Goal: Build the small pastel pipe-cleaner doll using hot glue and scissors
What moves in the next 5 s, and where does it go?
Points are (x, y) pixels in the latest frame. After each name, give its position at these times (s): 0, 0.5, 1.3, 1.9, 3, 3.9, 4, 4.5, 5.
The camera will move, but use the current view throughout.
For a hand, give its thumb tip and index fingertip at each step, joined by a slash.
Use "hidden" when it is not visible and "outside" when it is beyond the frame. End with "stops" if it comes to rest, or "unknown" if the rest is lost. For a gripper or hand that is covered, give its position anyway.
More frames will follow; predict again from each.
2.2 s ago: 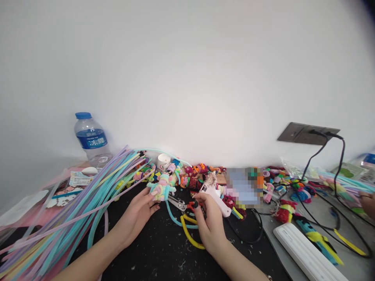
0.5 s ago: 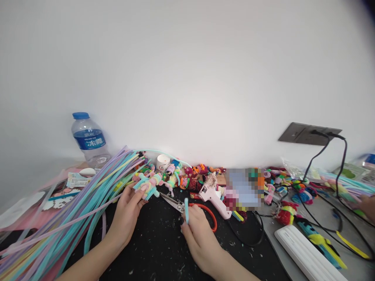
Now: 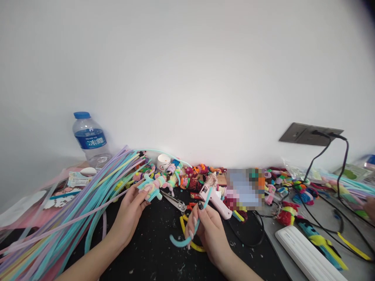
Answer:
pastel pipe-cleaner doll: (152, 187) (164, 195) (169, 218) (170, 227) (173, 219) stops
short teal pipe cleaner: (193, 232) (205, 233) (204, 229) (202, 231) (191, 214) stops
left hand: (148, 187)/(149, 181) (158, 193)/(160, 186) (166, 208)/(169, 204) (168, 212)/(170, 211) (167, 211)/(171, 212) (169, 209)/(172, 207) stops
right hand: (199, 206)/(194, 222) (201, 199)/(190, 211) (198, 200)/(197, 208) (193, 205)/(191, 215) (190, 210)/(189, 220) unknown

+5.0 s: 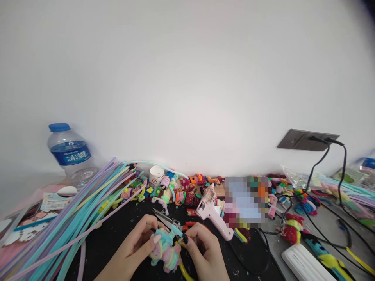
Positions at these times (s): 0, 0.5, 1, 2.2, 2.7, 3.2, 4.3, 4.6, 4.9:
pastel pipe-cleaner doll: (165, 251) (165, 252) (164, 253) (164, 262) (163, 263) (164, 261) (161, 257) (153, 233) (148, 213)
short teal pipe cleaner: (184, 237) (183, 239) (181, 240) (174, 251) (174, 252) (175, 250) outside (195, 276) (197, 269)
left hand: (159, 235)/(163, 232) (160, 237)/(163, 236) (160, 236)/(160, 237) (162, 240)/(166, 242) (162, 240)/(167, 241) (161, 240)/(166, 240) (158, 236)/(163, 237) (146, 216)/(151, 213) (140, 209)/(142, 202)
right hand: (186, 235)/(185, 247) (185, 237)/(184, 249) (184, 238)/(184, 250) (179, 248)/(185, 261) (178, 249)/(185, 264) (178, 244)/(184, 259) (178, 248)/(182, 261) (189, 230)/(188, 232) (191, 229)/(189, 224)

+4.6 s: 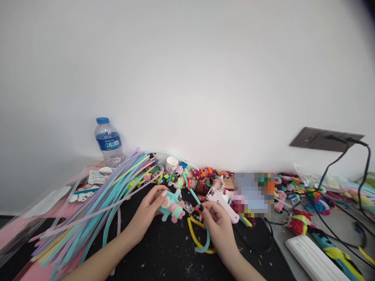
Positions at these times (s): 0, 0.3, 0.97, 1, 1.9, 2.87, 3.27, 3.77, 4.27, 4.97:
pastel pipe-cleaner doll: (172, 206) (167, 191) (171, 191) (171, 191) (177, 198) (179, 212) (180, 215) stops
short teal pipe cleaner: (207, 226) (209, 225) (184, 225) stops
pale pink hot glue gun: (221, 200) (221, 200) (220, 198) (220, 198) (226, 195) (215, 212) stops
left hand: (166, 193)/(169, 192) (162, 187)/(162, 183) (168, 194)/(164, 183) (169, 195)/(165, 184) (170, 196)/(170, 188) (175, 204)/(178, 195) (177, 209)/(180, 199) stops
right hand: (201, 207)/(199, 210) (202, 208)/(200, 204) (223, 207)/(225, 191) (224, 208)/(226, 192) (223, 202)/(226, 191) (210, 219)/(211, 211) (205, 219)/(201, 216) (205, 220)/(201, 218) (205, 219)/(201, 217) (205, 219)/(202, 222)

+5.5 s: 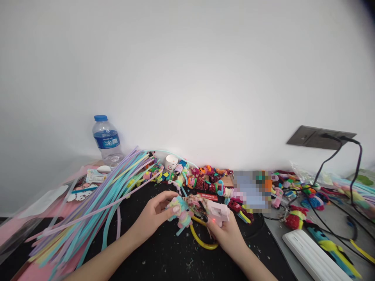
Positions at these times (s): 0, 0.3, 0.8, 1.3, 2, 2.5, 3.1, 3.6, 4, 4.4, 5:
pastel pipe-cleaner doll: (180, 212) (180, 212) (179, 209) (178, 208) (181, 212) (181, 213) (179, 208) (178, 206) (179, 206) (177, 205) (180, 209)
left hand: (176, 206)/(178, 196) (176, 206)/(178, 196) (175, 201)/(176, 193) (175, 202)/(176, 193) (177, 207)/(179, 197) (178, 208)/(180, 197) (176, 203)/(176, 195) (174, 199)/(175, 194) stops

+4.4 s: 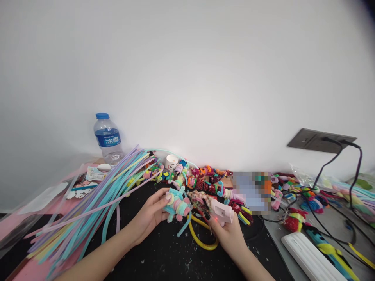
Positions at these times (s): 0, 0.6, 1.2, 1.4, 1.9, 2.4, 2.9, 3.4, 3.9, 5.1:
pastel pipe-cleaner doll: (177, 205) (180, 209) (180, 210) (180, 210) (180, 210) (180, 210) (179, 206) (180, 206) (179, 202) (171, 190)
pale pink hot glue gun: (215, 209) (214, 211) (215, 211) (215, 211) (214, 211) (214, 210) (215, 209) (214, 209) (214, 209) (219, 194)
left hand: (172, 195)/(175, 194) (173, 198)/(180, 194) (173, 198)/(180, 196) (174, 200)/(179, 197) (174, 198)/(177, 194) (173, 199)/(177, 194) (172, 198)/(178, 196) (173, 198)/(179, 195) (172, 196)/(178, 193) (166, 189)/(169, 183)
right hand: (209, 214)/(206, 216) (207, 216)/(204, 214) (208, 217)/(204, 214) (208, 217)/(204, 213) (207, 217)/(204, 217) (208, 217)/(204, 214) (210, 216)/(209, 215) (208, 217)/(208, 214) (207, 217)/(207, 213) (224, 204)/(224, 187)

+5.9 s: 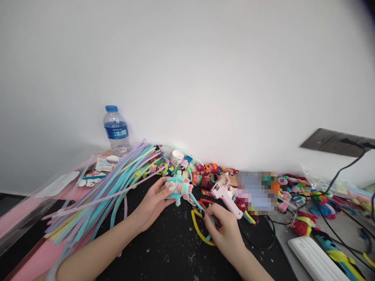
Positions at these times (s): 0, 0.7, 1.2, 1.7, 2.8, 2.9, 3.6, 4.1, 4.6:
pastel pipe-cleaner doll: (178, 189) (176, 187) (176, 187) (187, 203) (190, 217) (190, 217) (188, 219) stops
short teal pipe cleaner: (204, 212) (197, 214) (196, 217) (212, 214) (217, 214) (217, 214) (215, 216) stops
left hand: (174, 185)/(176, 180) (170, 184)/(175, 179) (171, 185)/(176, 181) (182, 201)/(182, 190) (187, 211)/(189, 206) (187, 210)/(189, 206) (185, 206)/(189, 200) (184, 204)/(187, 201) (182, 203)/(186, 199)
right hand: (207, 214)/(207, 223) (202, 219)/(200, 228) (200, 222)/(194, 210) (209, 209)/(201, 207) (212, 211)/(206, 212) (211, 211)/(206, 212) (210, 211)/(205, 213) stops

